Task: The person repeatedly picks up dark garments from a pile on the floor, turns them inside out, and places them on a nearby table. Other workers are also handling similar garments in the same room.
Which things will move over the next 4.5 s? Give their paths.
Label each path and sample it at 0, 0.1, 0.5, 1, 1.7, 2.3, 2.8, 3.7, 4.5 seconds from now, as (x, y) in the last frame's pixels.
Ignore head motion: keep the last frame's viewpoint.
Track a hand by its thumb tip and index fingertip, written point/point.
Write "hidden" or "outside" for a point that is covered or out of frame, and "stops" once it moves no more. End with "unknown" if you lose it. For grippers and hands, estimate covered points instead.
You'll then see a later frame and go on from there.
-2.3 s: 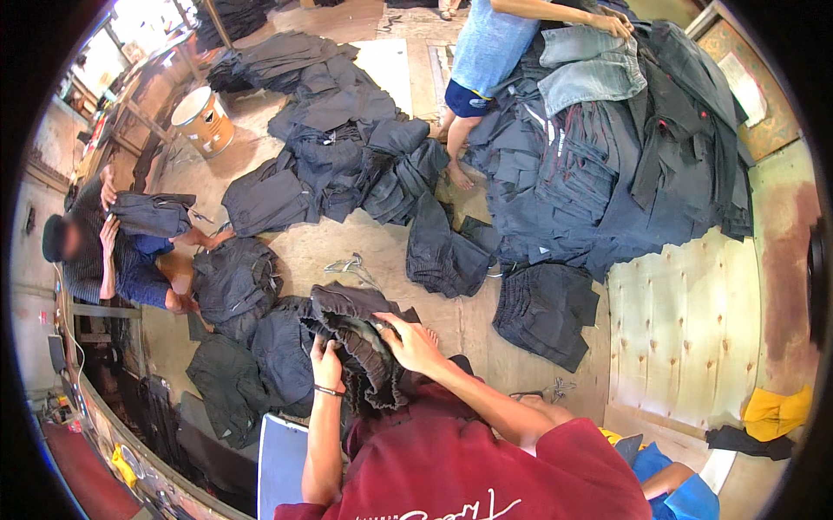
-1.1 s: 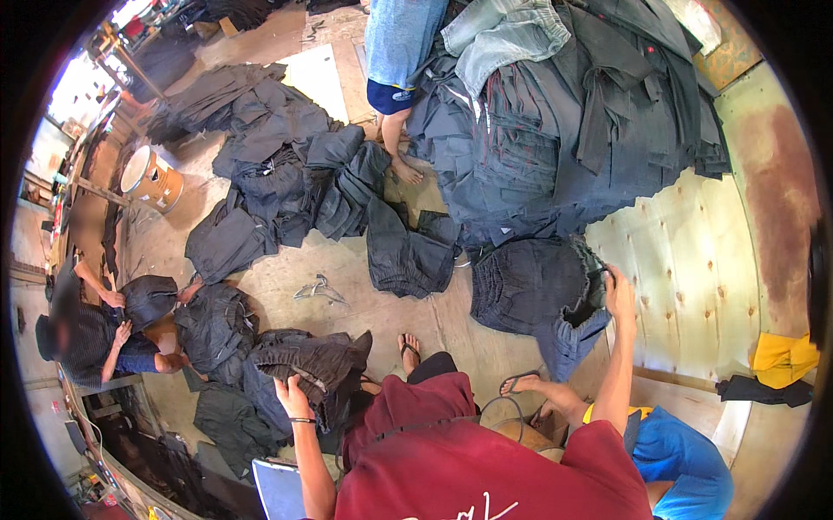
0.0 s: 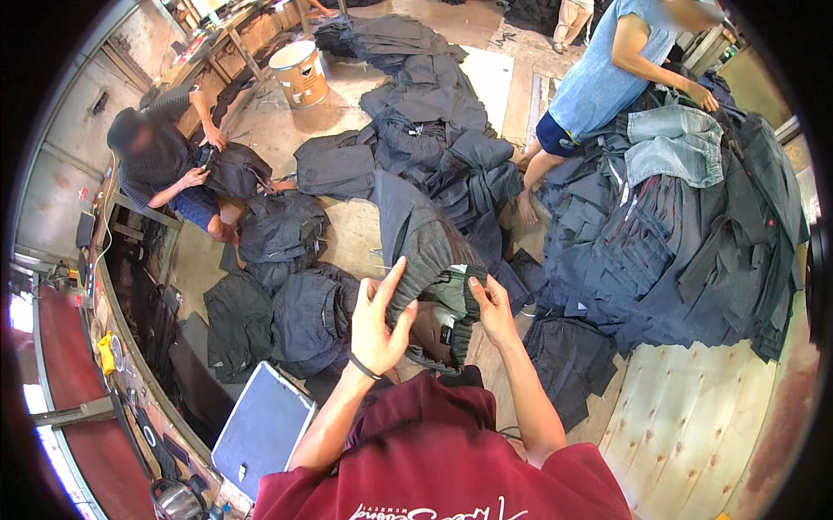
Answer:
dark elastic-waist shorts: (429, 266) (429, 264) (439, 298) (552, 364) (516, 290) (491, 266) stops
left hand: (407, 306)/(399, 263) (421, 310)/(408, 265) (435, 326)/(414, 283) outside/(488, 492) (430, 322)/(419, 294) (392, 314)/(385, 311) (357, 329)/(350, 334) (408, 227)/(406, 233) (440, 186)/(439, 182)
right hand: (471, 280)/(462, 277) (471, 284)/(460, 277) (480, 297)/(487, 287) (591, 361)/(595, 354) (564, 283)/(561, 269) (461, 316)/(466, 318) (459, 251)/(462, 253) (470, 184)/(478, 180) (470, 204)/(471, 201)

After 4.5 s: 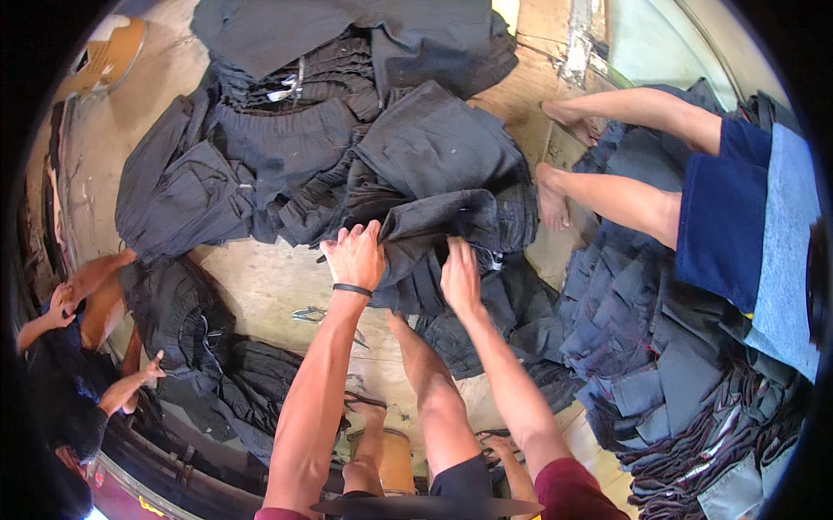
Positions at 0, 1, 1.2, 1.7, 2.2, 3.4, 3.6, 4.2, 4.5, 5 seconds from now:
large bundle of dark shorts: (436, 208) (397, 392) (357, 467) (347, 497) outside (379, 510) stops
small white cutting tool: hidden outside outside outside outside outside outside (390, 513) (390, 517) outside
fabric tie string: hidden (479, 454) (428, 504) outside outside (392, 504) (391, 504) (393, 500) (394, 499) hidden
left hand: (376, 246)/(373, 234) (420, 517)/(417, 506) outside/(419, 514) (380, 512)/(391, 494) outside (393, 505)/(396, 499) (389, 504)/(392, 499) (397, 502)/(392, 500) (399, 502)/(396, 498) (403, 507)/(400, 504)
right hand: (449, 262)/(451, 245) (453, 426)/(469, 441) (392, 516)/outside outside outside outside outside (389, 511)/(386, 509) (388, 515)/(387, 512) outside

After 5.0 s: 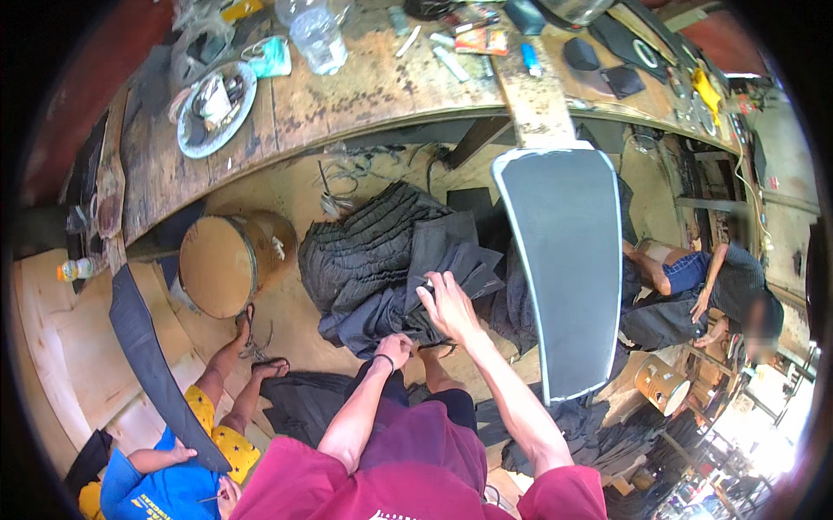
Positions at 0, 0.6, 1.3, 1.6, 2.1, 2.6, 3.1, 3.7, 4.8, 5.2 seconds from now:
large bundle of dark shorts: (391, 266) (400, 267) (442, 311) stops
small white cutting tool: (428, 282) (599, 253) (606, 268) stops
dark elastic-waist shorts: hidden hidden (509, 402) (517, 441) (528, 444) (530, 429) (537, 453) (476, 445) (374, 484) (374, 484)
dark elastic-waist shorts: hidden hidden (513, 395) (523, 441) (550, 440) (551, 420) (584, 442) (536, 409) (525, 447) (523, 451)
dark elastic-waist shorts: hidden hidden (525, 395) (544, 455) (574, 451) (591, 429) (618, 454) (577, 411) (583, 453) (577, 463)
left hand: (402, 342)/(408, 339) (364, 298)/(356, 269) (482, 443)/(496, 424) (496, 475)/(517, 459) (550, 458)/(544, 453) (564, 447)/(563, 441) (575, 485)/(578, 475) (578, 418)/(572, 400) (555, 472)/(553, 462) (544, 489)/(546, 470)
right hand: (430, 291)/(432, 279) (590, 263)/(609, 252) (504, 438)/(487, 423) (522, 483)/(520, 473) (548, 476)/(560, 478) (546, 479)/(543, 471) (544, 500)/(542, 494) (497, 497)/(498, 495) (526, 489)/(529, 479) (518, 488)/(512, 475)

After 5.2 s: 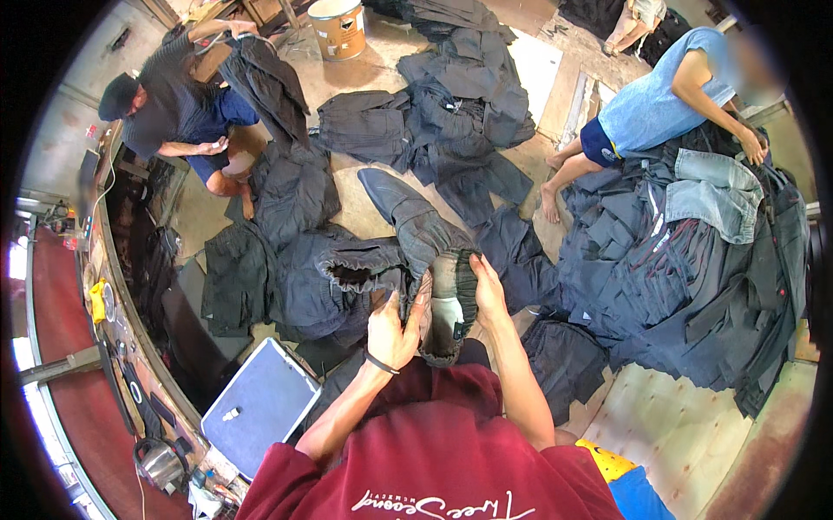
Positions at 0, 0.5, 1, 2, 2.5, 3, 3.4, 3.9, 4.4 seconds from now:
dark elastic-waist shorts: (432, 266) (416, 299) (465, 282) (523, 259) (510, 260) stops
dark elastic-waist shorts: (364, 269) (377, 268) (412, 271) (398, 288) (425, 286) (440, 264) (509, 304) (591, 356) (560, 351)
left hand: (418, 297)/(403, 294) (382, 274)/(405, 275) (407, 279)/(412, 276) (384, 287)/(385, 276) (385, 280)/(384, 264) (445, 335)/(431, 295) (405, 312)/(400, 297) (394, 327)/(385, 319) (395, 363)/(389, 363)
right hand: (475, 257)/(473, 253) (436, 280)/(436, 266) (512, 269)/(511, 254) (484, 287)/(494, 275) (456, 261)/(451, 247) (489, 269)/(477, 262) (530, 303)/(532, 295) (611, 379)/(617, 376) (488, 334)/(489, 328)

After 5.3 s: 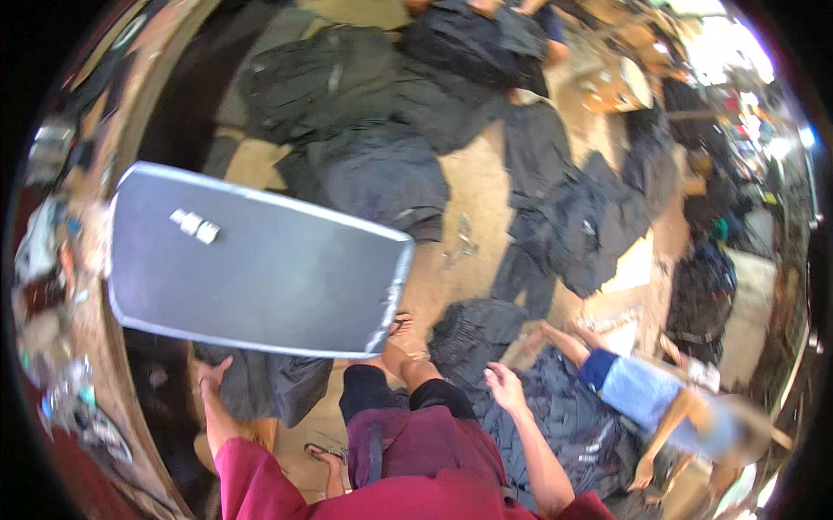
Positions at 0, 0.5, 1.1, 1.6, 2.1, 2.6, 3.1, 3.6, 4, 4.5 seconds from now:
large bundle of dark shorts: (260, 383) (271, 386) (448, 442) (448, 442) (448, 442) (448, 442) (448, 442) hidden hidden hidden
small stack of dark shorts: hidden hidden (300, 369) (491, 342) (587, 343) (579, 346) (583, 346) (540, 321) (510, 326) (519, 335)
dark elastic-waist shorts: hidden hidden hidden hidden (643, 394) (594, 413) (596, 413) (569, 411) (494, 493) (478, 465)
left hand: (231, 361)/(190, 352) (222, 358)/(195, 351) (307, 392)/(279, 374) (453, 384)/(448, 348) (556, 395)/(564, 375) (560, 393)/(569, 370) (566, 404)/(567, 370) (534, 336)/(538, 320) (526, 295)/(530, 275) (534, 322)/(535, 296)
right hand: (487, 372)/(490, 365) (471, 392)/(475, 383) (452, 380)/(456, 372) (472, 404)/(481, 379) (582, 392)/(594, 374) (585, 390)/(567, 384) (579, 395)/(567, 386) (561, 417)/(565, 407) outside (492, 461)/(493, 463)

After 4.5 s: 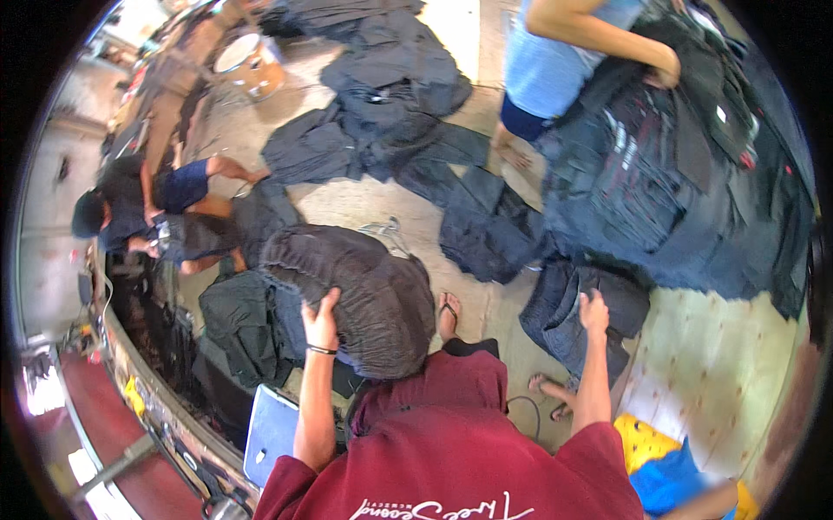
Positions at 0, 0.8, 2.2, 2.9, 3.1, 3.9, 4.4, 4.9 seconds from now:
small stack of dark shorts: (354, 296) (346, 255) (364, 286) (345, 290) (338, 298) (340, 323) (320, 327) (305, 327)
dark elastic-waist shorts: hidden (424, 284) (590, 319) (559, 320) stops
dark elastic-waist shorts: hidden hidden hidden (379, 269) (352, 274) (381, 291) (437, 245) (435, 249)
left hand: (333, 292)/(321, 281) (395, 298)/(379, 276) (355, 292)/(340, 276) (371, 298)/(358, 281) (349, 298)/(351, 285) (351, 324)/(342, 310) (319, 333)/(310, 323) (305, 326)/(305, 316)
right hand: (580, 291)/(591, 285) (462, 242)/(453, 247) (618, 318)/(627, 312) (381, 296)/(394, 244) (365, 310)/(370, 269) (422, 263)/(423, 248) (487, 230)/(482, 218) (314, 345)/(319, 297)

